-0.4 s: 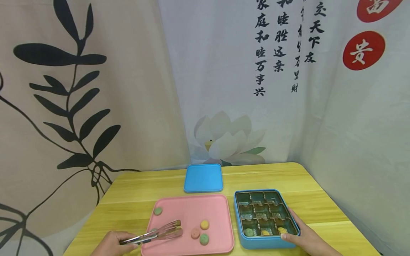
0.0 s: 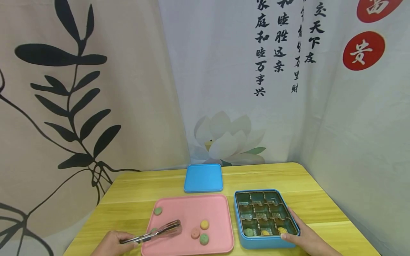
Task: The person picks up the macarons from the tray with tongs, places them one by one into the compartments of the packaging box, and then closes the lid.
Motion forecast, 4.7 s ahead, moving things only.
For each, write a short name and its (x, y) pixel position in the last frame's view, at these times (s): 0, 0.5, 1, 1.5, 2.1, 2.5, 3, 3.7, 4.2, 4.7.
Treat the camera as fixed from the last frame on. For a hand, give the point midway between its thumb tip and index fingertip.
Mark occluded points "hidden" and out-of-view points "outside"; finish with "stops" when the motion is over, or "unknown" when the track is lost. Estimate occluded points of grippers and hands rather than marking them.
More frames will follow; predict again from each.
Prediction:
metal tongs: (152, 234) (152, 233) (155, 228) (169, 218) (186, 205) (201, 202) (220, 201) (227, 207) (226, 205) (220, 200)
yellow macaron: (177, 230) (177, 229) (185, 220) (193, 212) (213, 207) (226, 204) (243, 199) (248, 206) (248, 217) (248, 217)
left hand: (134, 243) (134, 243) (139, 237) (153, 225) (172, 211) (186, 207) (203, 208) (210, 212) (209, 211) (203, 206)

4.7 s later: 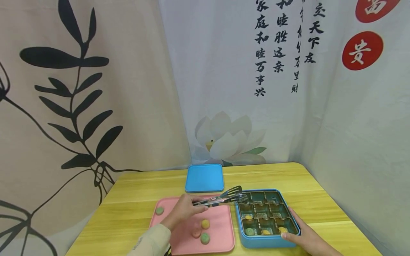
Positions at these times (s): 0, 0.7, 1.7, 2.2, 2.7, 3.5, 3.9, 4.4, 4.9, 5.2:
metal tongs: (220, 199) (199, 195) (172, 209) (169, 217) (168, 224) (170, 233) (170, 233) (168, 231) (168, 227) (170, 222)
pink macaron: (197, 233) (197, 233) (197, 233) (197, 233) (197, 233) (197, 233) (197, 233) (193, 229) (192, 224) (195, 217)
left hand: (204, 205) (183, 202) (154, 215) (151, 224) (151, 230) (152, 239) (152, 239) (150, 237) (152, 234) (154, 230)

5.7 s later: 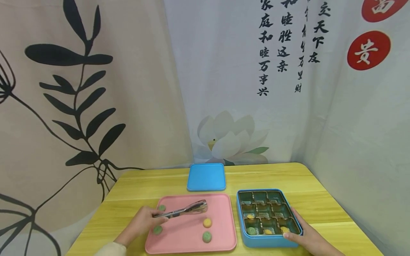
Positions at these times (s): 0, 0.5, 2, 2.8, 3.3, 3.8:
metal tongs: (181, 212) (194, 202) (243, 204) (244, 203) (237, 198) (224, 197)
pink macaron: (203, 208) (216, 199) (265, 201) (264, 216) stops
left hand: (165, 218) (178, 208) (226, 208) (225, 209) (220, 205) (208, 202)

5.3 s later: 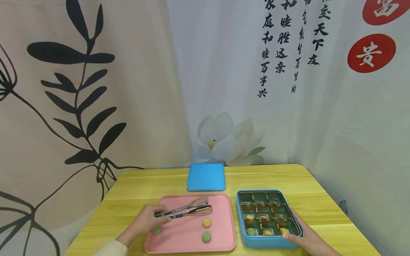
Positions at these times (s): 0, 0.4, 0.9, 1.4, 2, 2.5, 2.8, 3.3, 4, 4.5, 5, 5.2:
metal tongs: (184, 211) (180, 217) (182, 221) (182, 223) (181, 222) (182, 220) (182, 217) (194, 208) (219, 200) (243, 200) (256, 205) (257, 206)
yellow macaron: (207, 223) (207, 223) (207, 223) (207, 223) (206, 221) (205, 218) (206, 212) (215, 203) (240, 196) (264, 197) (278, 204) (279, 215)
left hand: (168, 217) (163, 224) (165, 227) (165, 228) (165, 228) (165, 226) (167, 224) (178, 215) (204, 206) (225, 207) (237, 210) (239, 210)

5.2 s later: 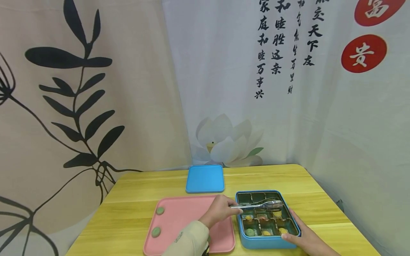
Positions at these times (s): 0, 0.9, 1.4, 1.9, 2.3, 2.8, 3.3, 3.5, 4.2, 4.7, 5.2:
metal tongs: (256, 206) (244, 199) (224, 199) (211, 203) (198, 209) (183, 217) (177, 227) (176, 233) stops
left hand: (237, 210) (227, 206) (209, 204) (196, 209) (183, 215) (168, 222) (159, 234) (158, 238) (160, 243) stops

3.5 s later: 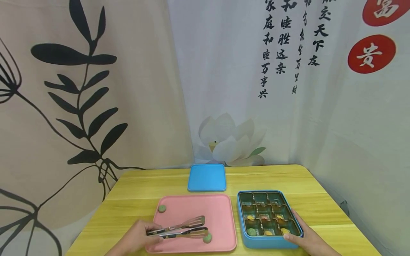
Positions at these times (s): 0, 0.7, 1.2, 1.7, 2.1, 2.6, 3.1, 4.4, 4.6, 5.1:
metal tongs: (177, 231) (180, 236) (180, 236) (179, 233) (178, 231) (185, 220) (197, 208) (225, 197) stops
green macaron: (208, 238) (208, 238) (207, 235) (204, 234) (203, 231) (209, 217) (220, 204) (246, 194) (247, 195) (248, 204)
left hand: (160, 236) (162, 241) (162, 241) (160, 239) (160, 238) (169, 227) (181, 216) (211, 203) stops

